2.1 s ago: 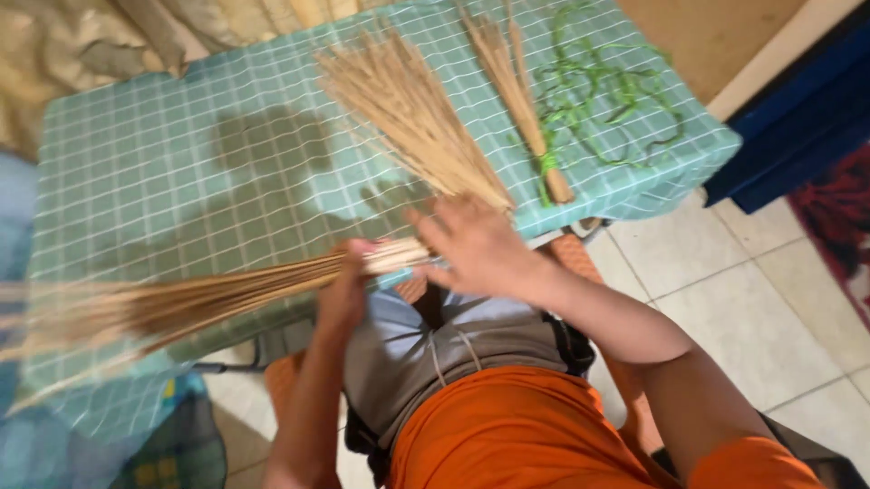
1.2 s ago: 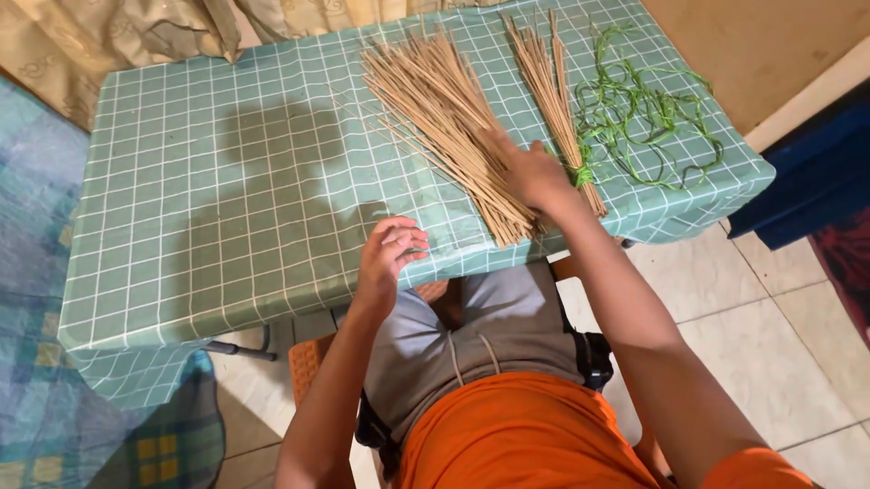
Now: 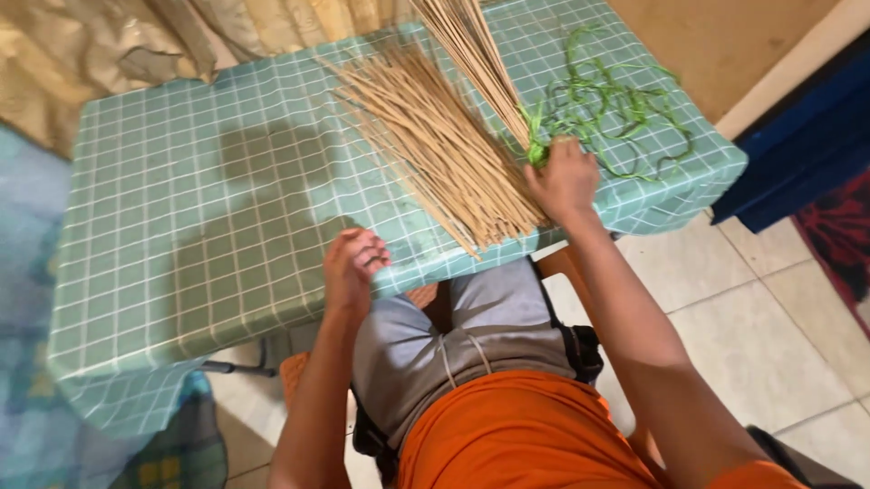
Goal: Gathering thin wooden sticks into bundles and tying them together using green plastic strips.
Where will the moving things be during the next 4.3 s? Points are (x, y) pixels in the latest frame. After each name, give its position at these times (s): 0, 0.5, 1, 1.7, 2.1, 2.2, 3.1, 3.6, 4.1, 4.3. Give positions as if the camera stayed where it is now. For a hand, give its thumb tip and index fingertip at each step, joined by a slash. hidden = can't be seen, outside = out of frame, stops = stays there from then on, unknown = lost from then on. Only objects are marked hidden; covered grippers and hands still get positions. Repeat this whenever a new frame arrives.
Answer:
bundle of thin wooden sticks: (487, 75) (311, 209) (291, 291) (262, 300) (252, 295) (248, 297) (242, 288) (252, 284) (249, 280) (245, 277)
green plastic strip: (536, 147) (451, 225) (428, 227) (434, 236) (423, 233) (422, 232) (456, 242) (453, 250) (452, 249) (458, 265)
left hand: (362, 240)/(366, 233) (389, 234)/(391, 227) (381, 237)/(397, 232) (384, 239)/(398, 237) (364, 235)/(380, 235) (353, 231)/(371, 231) (385, 244)/(401, 250) stops
right hand: (524, 171)/(552, 149) (462, 240)/(478, 218) (440, 240)/(440, 232) (444, 246)/(451, 243) (433, 264)/(423, 242) (438, 274)/(425, 257) (463, 255)/(448, 232) (463, 258)/(452, 235) (463, 257)/(450, 235) (470, 249)/(429, 227)

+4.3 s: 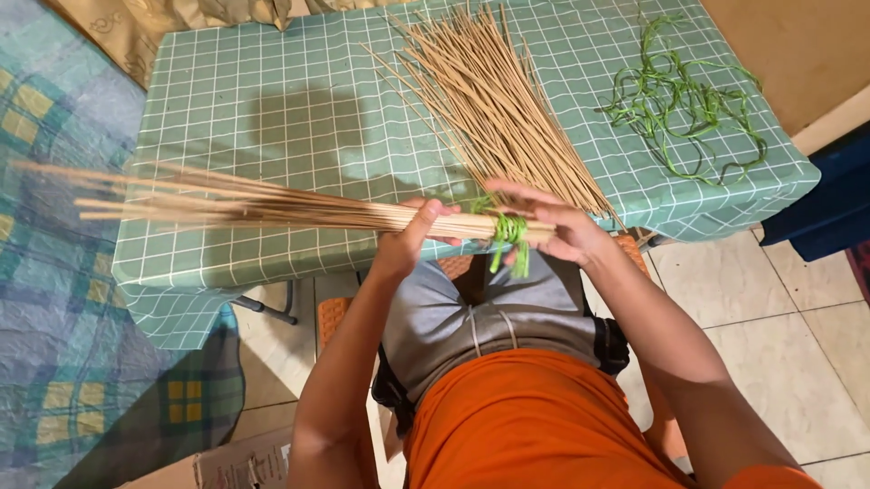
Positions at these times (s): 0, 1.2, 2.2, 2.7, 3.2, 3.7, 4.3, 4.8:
bundle of thin wooden sticks: (310, 209) (289, 200) (306, 172) (377, 108) (507, 98) hidden hidden hidden
green plastic strip: (510, 232) (570, 77) (633, 131) (633, 131) (633, 131) hidden hidden hidden
large pile of thin wooden sticks: (495, 115) (495, 115) (495, 115) (495, 115) (495, 115) (499, 102) (489, 73) (493, 87)
left hand: (437, 202)/(450, 213) (397, 187)/(406, 198) (447, 205)/(443, 212) (453, 199)/(452, 189) (464, 210)/(465, 206) (473, 171)/(461, 163) (485, 97)/(473, 110) (484, 132)/(477, 121)
right hand: (527, 217)/(486, 191) (572, 76)/(586, 73) (484, 232)/(483, 187) (489, 225)/(475, 180) (530, 160)/(534, 125) (569, 139)/(589, 147) (524, 131)/(521, 145) (539, 145)/(537, 158)

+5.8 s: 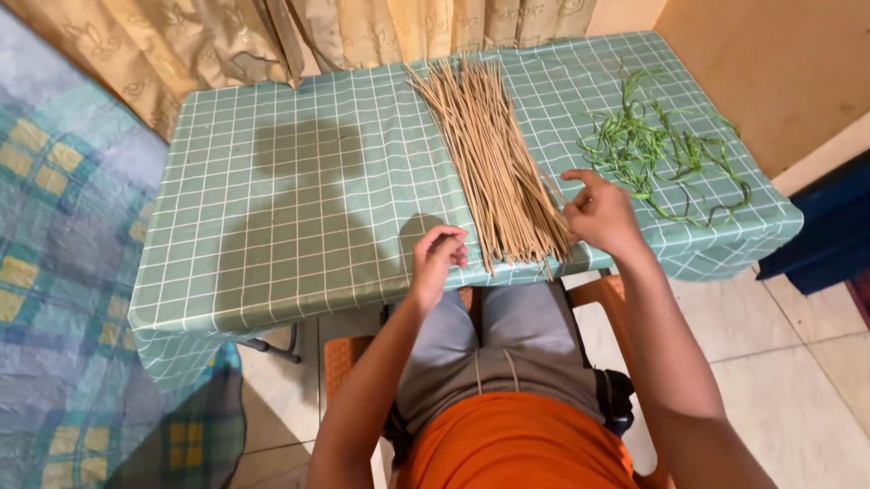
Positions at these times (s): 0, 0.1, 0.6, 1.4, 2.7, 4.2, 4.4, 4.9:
small bunch of thin wooden sticks: hidden hidden hidden (569, 126) (428, 166) (449, 184) (446, 182) (421, 162)
left hand: (460, 239)/(461, 235) (459, 240)/(460, 236) (453, 238)/(456, 236) (453, 238)/(457, 236) (438, 229)/(452, 235) (460, 239)/(472, 238) (458, 239)/(470, 238) (437, 232)/(450, 242)
right hand: (568, 213)/(559, 184) (564, 216)/(551, 190) (532, 222)/(532, 212) (577, 204)/(573, 184) (537, 233)/(550, 233) (474, 309)/(475, 302) (470, 311)/(470, 300) (558, 228)/(565, 221)

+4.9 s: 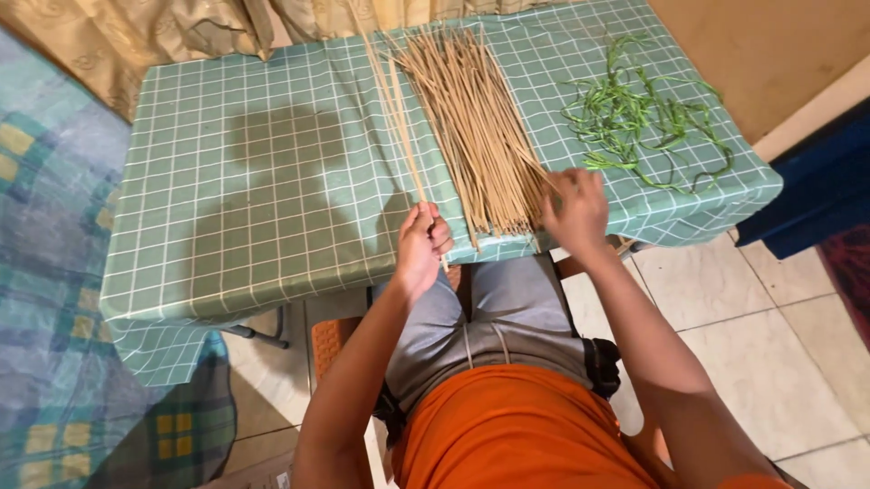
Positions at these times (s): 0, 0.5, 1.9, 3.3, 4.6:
small bunch of thin wooden sticks: (401, 129) (397, 131) (428, 133) (416, 124) (383, 144)
a few thin wooden sticks: (514, 147) (525, 146) (580, 101) hidden hidden
right hand: (544, 194)/(550, 188) (559, 178)/(567, 175) (631, 160)/(635, 161) (551, 182)/(554, 170) (455, 270)/(455, 265)

